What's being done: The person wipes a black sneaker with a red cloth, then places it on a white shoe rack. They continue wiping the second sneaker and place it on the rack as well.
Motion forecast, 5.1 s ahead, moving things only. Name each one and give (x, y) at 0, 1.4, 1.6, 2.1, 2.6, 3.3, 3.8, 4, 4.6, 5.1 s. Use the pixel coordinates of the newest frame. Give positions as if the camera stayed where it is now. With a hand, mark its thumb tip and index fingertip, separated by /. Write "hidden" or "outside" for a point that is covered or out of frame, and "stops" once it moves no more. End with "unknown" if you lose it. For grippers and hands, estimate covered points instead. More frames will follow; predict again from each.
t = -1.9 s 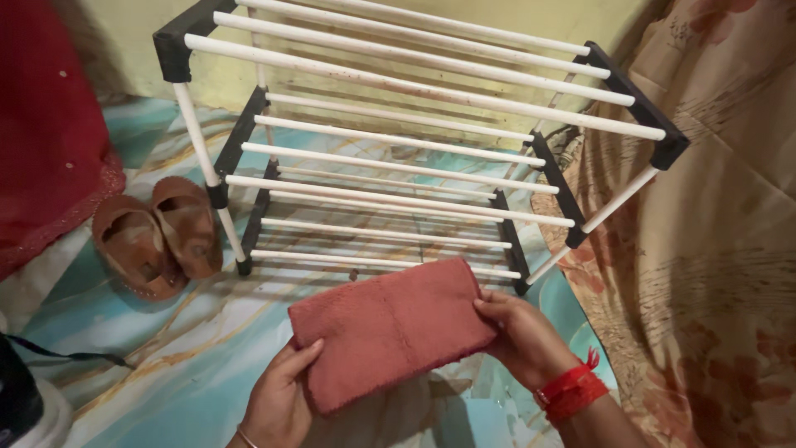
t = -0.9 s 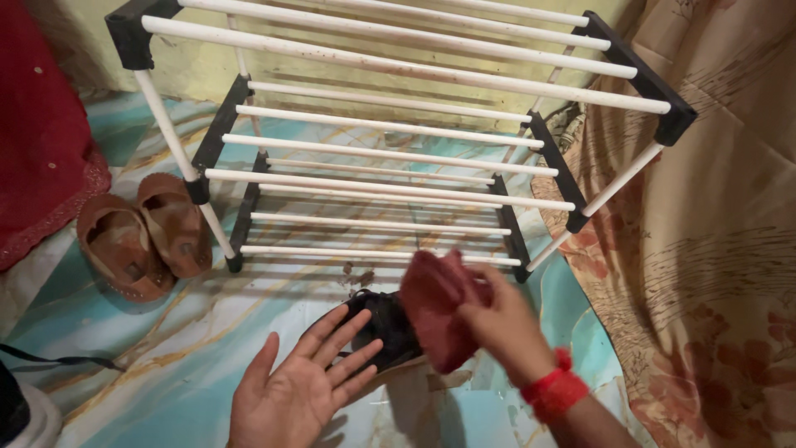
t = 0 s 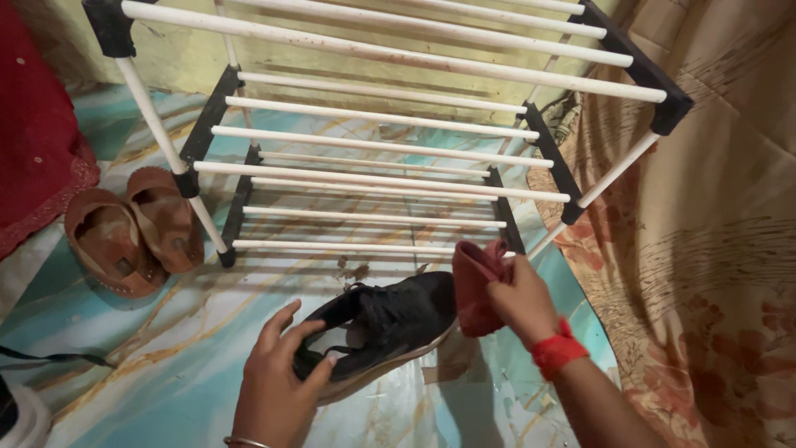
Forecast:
red cloth: (478, 286) (437, 279) (439, 295) (429, 297) (435, 305) (447, 295) (432, 295) (443, 279) (470, 281) (477, 267)
black sneaker with white sole: (376, 331) (371, 336) (371, 334) (372, 333) (373, 331) (375, 333) (373, 333) (373, 333) (375, 333) (387, 347)
left hand: (330, 361)/(318, 324) (339, 384)/(327, 353) (340, 384)/(326, 353) (340, 382)/(328, 353) (340, 381)/(327, 351) (341, 382)/(329, 352) (340, 382)/(327, 354) (340, 381)/(327, 353) (331, 369)/(314, 353) (347, 372)/(332, 375)
right hand: (494, 283)/(498, 270) (467, 293)/(447, 270) (462, 316)/(446, 288) (453, 319)/(427, 288) (463, 318)/(437, 290) (469, 312)/(451, 278) (454, 322)/(440, 281) (461, 300)/(448, 273) (483, 295)/(464, 265) (503, 290)/(489, 253)

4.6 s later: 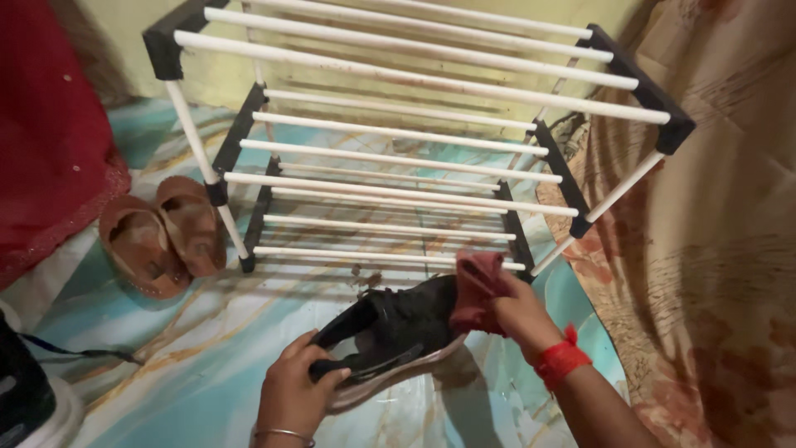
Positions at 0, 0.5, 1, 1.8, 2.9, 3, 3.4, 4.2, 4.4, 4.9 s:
red cloth: (479, 290) (486, 277) (443, 286) (461, 289) (391, 358) (394, 355) (393, 330) (395, 339) (396, 338) (380, 335)
black sneaker with white sole: (388, 337) (400, 355) (395, 362) (406, 345) (405, 351) stops
left hand: (345, 371)/(329, 355) (360, 374)/(345, 377) (365, 374)/(350, 375) (332, 373)/(335, 363) (370, 392)/(368, 338) (368, 387)/(366, 335) (375, 359)/(361, 312) (373, 370)/(360, 317) (373, 370)/(362, 314) (362, 369)/(348, 316)
right hand: (492, 304)/(474, 274) (511, 299)/(498, 264) (477, 310)/(458, 279) (490, 308)/(469, 277) (427, 346)/(417, 309) (499, 307)/(499, 271) (587, 342)/(589, 314) (608, 331)/(612, 309) (594, 324)/(598, 303) (592, 307)/(594, 288)

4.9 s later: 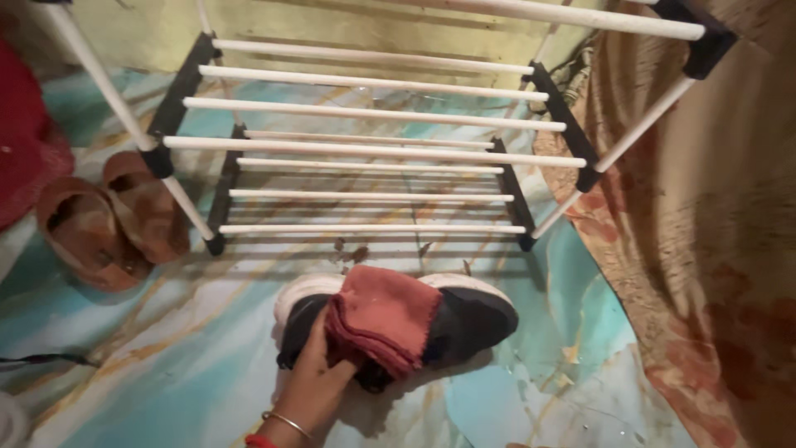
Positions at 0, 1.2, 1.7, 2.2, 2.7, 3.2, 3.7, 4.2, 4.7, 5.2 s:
red cloth: (381, 319) (381, 324) (483, 281) (464, 299) (465, 288) (496, 251) (442, 297) (440, 307) (478, 305) (513, 301)
black sneaker with white sole: (400, 327) (400, 327) (391, 329) (388, 329) (390, 324) (406, 347) (373, 347) (372, 345) (390, 343) (399, 297)
left hand: (361, 358)/(344, 299) (353, 361)/(351, 288) (379, 369)/(394, 338) (383, 365)/(391, 335) (384, 362)/(375, 340) (373, 351)/(373, 339) (384, 345)/(377, 321) (323, 352)/(305, 324) (319, 363)/(314, 356) (332, 339)/(330, 332)
right hand: (627, 277)/(627, 254) (414, 343)/(373, 307) (503, 298)/(495, 266) (483, 307)/(457, 268) (489, 314)/(475, 266) (519, 292)/(508, 245) (459, 329)/(442, 287) (458, 334)/(439, 299) (501, 307)/(480, 257) (537, 306)/(515, 257)

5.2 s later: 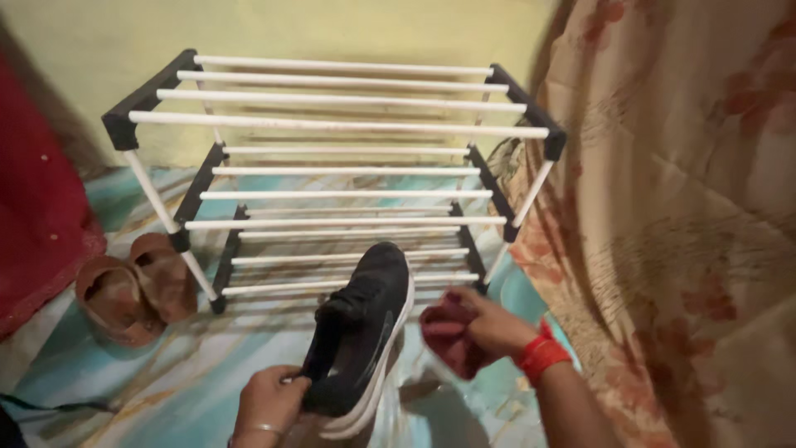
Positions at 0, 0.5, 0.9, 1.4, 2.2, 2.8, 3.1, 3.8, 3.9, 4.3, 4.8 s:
red cloth: (450, 335) (446, 329) (456, 323) (463, 315) (473, 326) (479, 333) (475, 329) (481, 327) (478, 328) (448, 334) (407, 372)
black sneaker with white sole: (357, 337) (399, 263) (389, 236) (396, 240) stops
black sneaker with white sole: (10, 431) (10, 431) (10, 431) (10, 431) (10, 431) outside outside (342, 396) (337, 395) stops
left hand: (304, 380)/(303, 376) (372, 283)/(359, 287) (368, 251)/(357, 257) (376, 245)/(365, 254) (114, 342)/(98, 334) outside outside (250, 403)/(258, 402) (246, 401)/(253, 399) (306, 389)/(305, 372) (333, 389)/(339, 375)
right hand: (467, 336)/(450, 299) (450, 334)/(445, 297) (463, 321)/(458, 291) (473, 311)/(466, 282) (477, 322)/(470, 293) (484, 328)/(475, 301) (483, 327)/(474, 297) (489, 325)/(481, 294) (490, 326)/(480, 295) (467, 324)/(454, 295) (420, 368)/(413, 345)

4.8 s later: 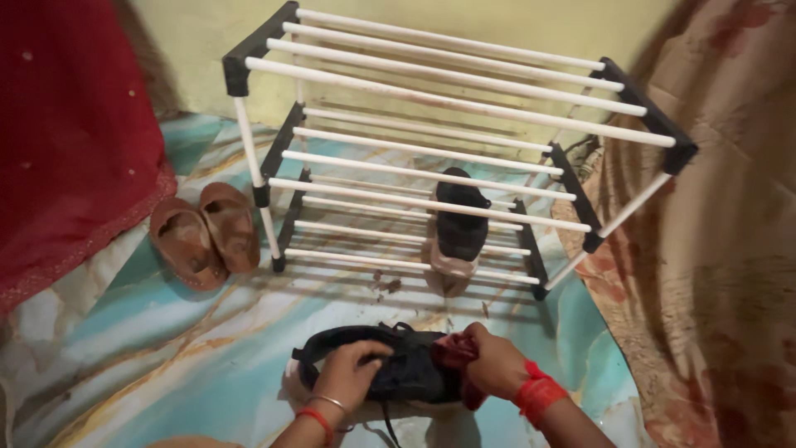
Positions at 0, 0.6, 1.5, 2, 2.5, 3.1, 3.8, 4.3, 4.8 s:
red cloth: (458, 361) (434, 333) (432, 344) (470, 340) (503, 351) (523, 349) (521, 339) (508, 340) (489, 326)
black sneaker with white sole: (386, 368) (369, 354) (377, 354) (388, 352) (379, 358) (383, 377) (389, 373) (384, 369) (389, 355)
left hand: (381, 364)/(388, 352) (370, 346)/(375, 337) (371, 345)/(375, 338) (374, 345)/(367, 321) (392, 411)/(404, 392) (402, 380)/(404, 369) (348, 322)/(358, 306) (337, 348)/(356, 330) (339, 349)/(354, 344)
right hand: (472, 360)/(465, 336) (452, 335)/(440, 302) (434, 370)/(424, 320) (481, 339)/(475, 310) (512, 346)/(510, 318) (543, 353)/(534, 319) (547, 345)/(532, 302) (532, 351)/(522, 310) (506, 338)/(496, 297)

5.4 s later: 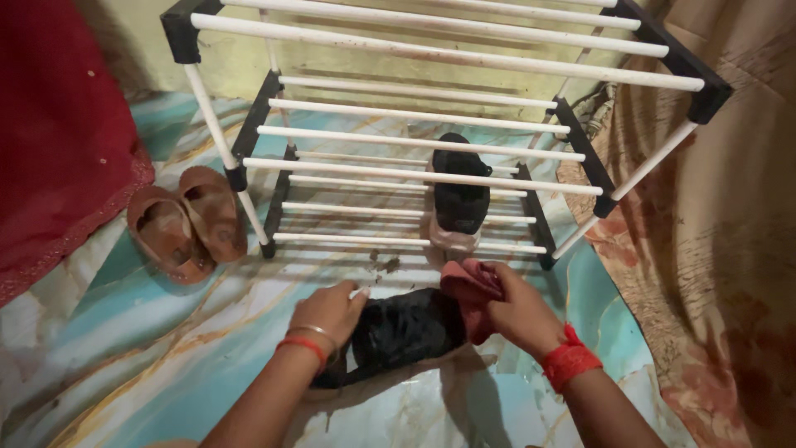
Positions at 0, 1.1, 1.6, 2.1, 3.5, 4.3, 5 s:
red cloth: (470, 294) (476, 278) (476, 283) (439, 303) (448, 304) (476, 286) (464, 281)
black sneaker with white sole: (388, 333) (381, 333) (381, 333) (376, 335) (379, 336) (375, 327) (368, 323)
left hand: (361, 295)/(352, 296) (320, 341)/(319, 296) (346, 362)/(339, 351) (362, 339)/(346, 323) (373, 324)/(360, 297) (384, 348)/(383, 287) (377, 334)/(368, 285)
right hand: (491, 303)/(478, 265) (494, 293)/(487, 252) (497, 295)/(491, 257) (459, 323)/(445, 289) (466, 317)/(455, 283) (491, 295)/(489, 256) (471, 296)/(471, 254)

